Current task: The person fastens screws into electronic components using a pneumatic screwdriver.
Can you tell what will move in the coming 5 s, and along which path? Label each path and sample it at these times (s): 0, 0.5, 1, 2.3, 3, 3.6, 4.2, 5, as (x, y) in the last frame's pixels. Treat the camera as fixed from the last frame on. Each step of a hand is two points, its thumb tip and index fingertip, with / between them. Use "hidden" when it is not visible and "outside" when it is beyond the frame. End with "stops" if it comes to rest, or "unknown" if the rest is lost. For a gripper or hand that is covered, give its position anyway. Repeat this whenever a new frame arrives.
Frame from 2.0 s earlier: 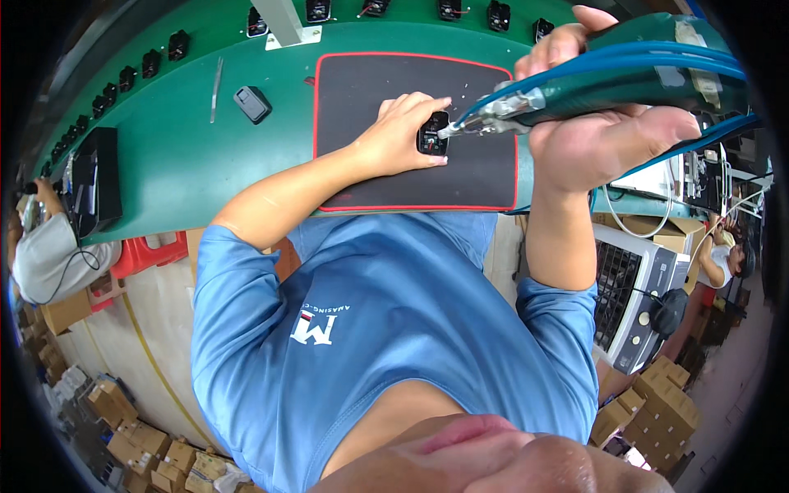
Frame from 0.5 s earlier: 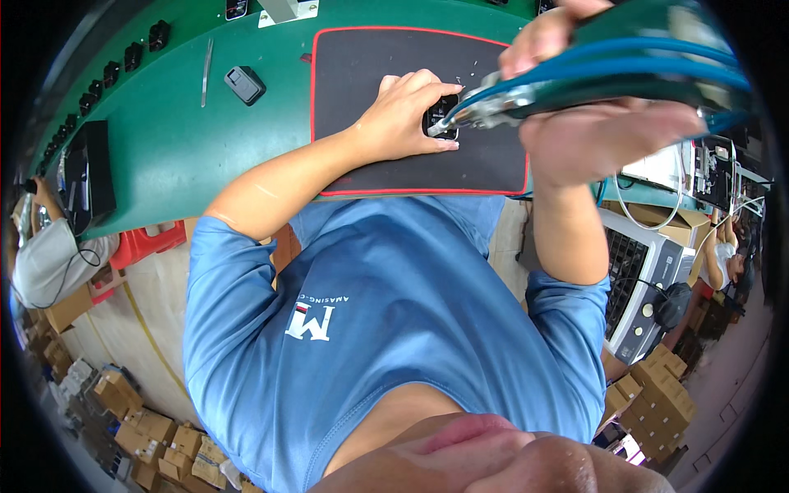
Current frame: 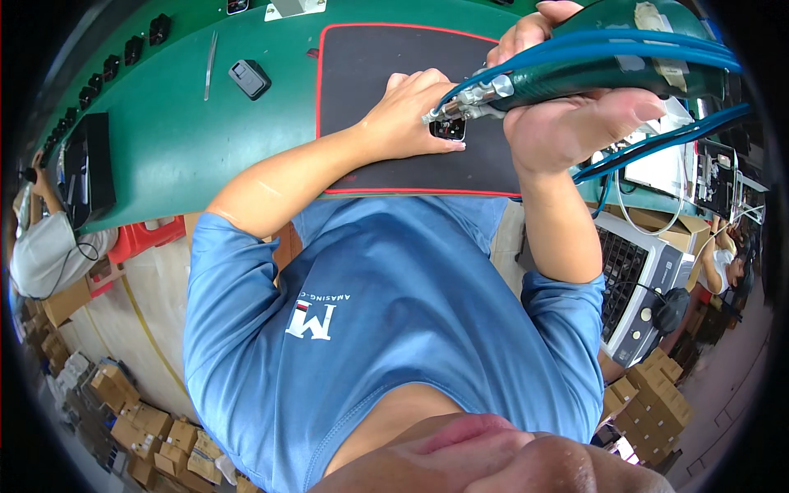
green pneumatic screwdriver with blue hoses: (598, 59) (591, 59) (587, 55) (663, 138) (646, 142) (630, 87) (661, 91) (621, 86)
small black electronic component: (449, 121) (449, 122) (451, 123) (180, 18) (152, 43) stops
small black electronic component: (238, 5) (238, 5) (238, 5) (238, 5) (178, 22) (450, 118) stops
left hand: (455, 147)/(466, 92) (456, 150)/(467, 100) (457, 147)/(460, 107) (184, 36)/outside (249, 42)/outside (461, 146)/(471, 91) (458, 147)/(461, 94) (458, 147)/(469, 88)
right hand: (690, 167)/(553, 1) (683, 161)/(549, 12) (665, 115)/(522, 9) (699, 192)/(637, 78) (685, 198)/(618, 84) (719, 172)/(614, 14) unknown

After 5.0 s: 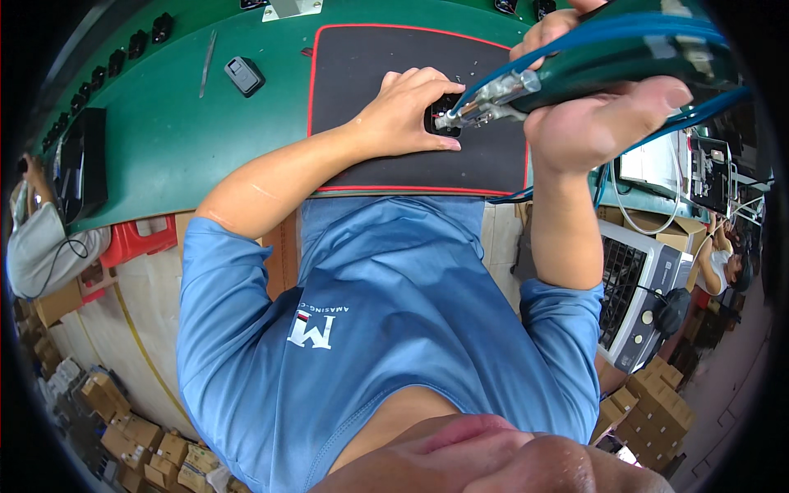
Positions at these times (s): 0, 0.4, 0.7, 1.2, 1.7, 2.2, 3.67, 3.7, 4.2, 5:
green pneumatic screwdriver with blue hoses: (610, 59) (660, 43) (634, 33) (631, 30) (629, 30) (622, 33) (599, 56) (600, 57) (639, 46) (575, 35)

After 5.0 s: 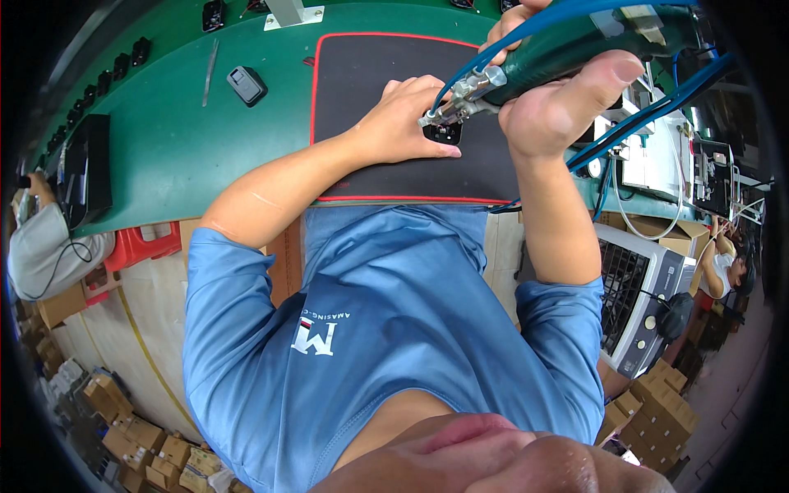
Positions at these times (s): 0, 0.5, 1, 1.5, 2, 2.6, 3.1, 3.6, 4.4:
green pneumatic screwdriver with blue hoses: (573, 44) (695, 61) (658, 103) (668, 125) (638, 58) (590, 66) (586, 68) (648, 76) (575, 55)
small black electronic component: (443, 126) (393, 112) (168, 33) (145, 47) stops
small black electronic component: (213, 15) (213, 15) (213, 15) (205, 18) (430, 112) (440, 124) stops
left hand: (453, 157)/(457, 90) (413, 133)/(429, 85) (177, 53)/(182, 9) (222, 36)/(214, 3) (441, 150)/(440, 85) (452, 162)/(456, 91) (453, 161)/(453, 95) (453, 161)/(448, 101) (454, 165)/(446, 104)

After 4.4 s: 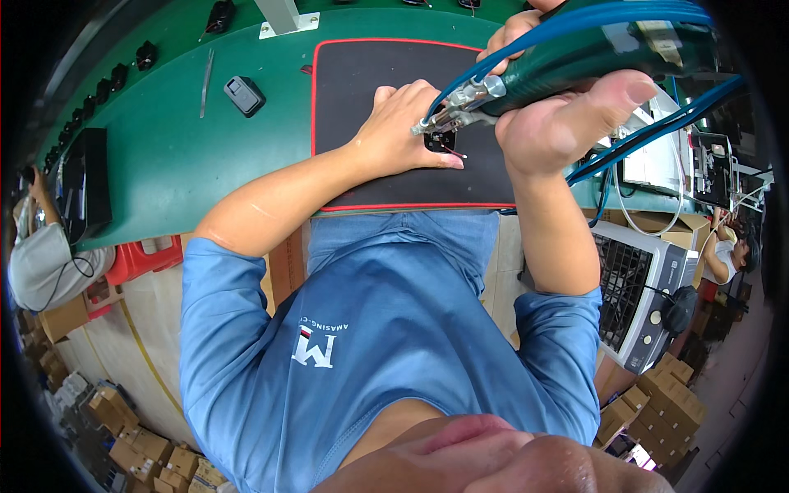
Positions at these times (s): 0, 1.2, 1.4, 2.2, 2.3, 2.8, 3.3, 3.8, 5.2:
green pneumatic screwdriver with blue hoses: (579, 55) (573, 51) (664, 76) (671, 112) (667, 110) (670, 118) (640, 75) (601, 79) (588, 62)
small black electronic component: (440, 131) (435, 127) (434, 130) (164, 51) (145, 51) stops
small black electronic component: (219, 16) (219, 16) (219, 16) (219, 16) (179, 25) (192, 21) (436, 122) (437, 131) (438, 137)
left hand: (456, 168)/(447, 107) (455, 165)/(444, 106) (457, 164)/(453, 105) (201, 48)/outside (208, 48)/(226, 2) (238, 24)/(212, 8) (446, 159)/(457, 96) (450, 166)/(456, 106) (450, 172)/(454, 114)
right hand: (684, 127)/outside (645, 105)/outside unknown

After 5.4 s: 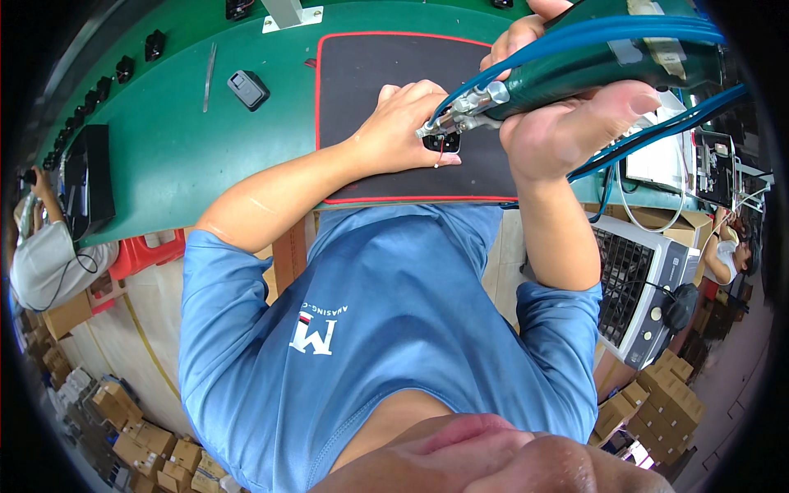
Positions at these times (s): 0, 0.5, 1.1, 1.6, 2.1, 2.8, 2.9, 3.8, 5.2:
green pneumatic screwdriver with blue hoses: (586, 59) (655, 86) (686, 125) (672, 121) (653, 74) (611, 87) (610, 86) (589, 67) (590, 67)
small black electronic component: (443, 132) (435, 124) (177, 27) (166, 32) stops
small black electronic component: (239, 7) (239, 7) (239, 7) (206, 10) (428, 110) (444, 132) stops
left hand: (453, 164)/(459, 109) (444, 157)/(459, 95) (186, 47)/(204, 9) (238, 30)/outside (437, 150)/(449, 84) (458, 167)/(465, 107) (457, 167)/(464, 108) (454, 171)/(450, 109) (459, 172)/(460, 107)

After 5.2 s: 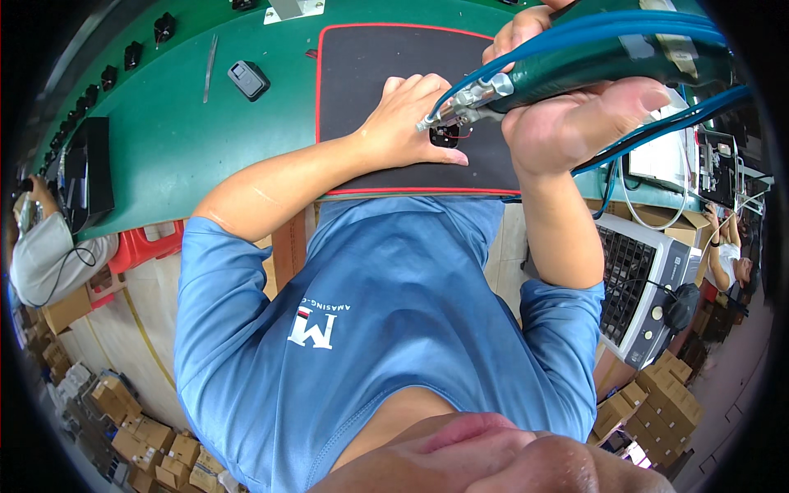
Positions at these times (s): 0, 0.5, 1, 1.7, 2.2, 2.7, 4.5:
green pneumatic screwdriver with blue hoses: (592, 55) (588, 55) (716, 76) (653, 115) (659, 145) (665, 107) (600, 55)
small black electronic component: (444, 128) (445, 130) (438, 117) (187, 24) (165, 31) stops
small black electronic component: hidden hidden hidden (239, 3) (226, 4) (445, 118) (446, 126)
left hand: (460, 165)/(462, 99) (460, 166)/(462, 101) (452, 159)/(453, 77) (207, 31)/outside (245, 20)/outside (448, 153)/(471, 109) (452, 153)/(467, 100)

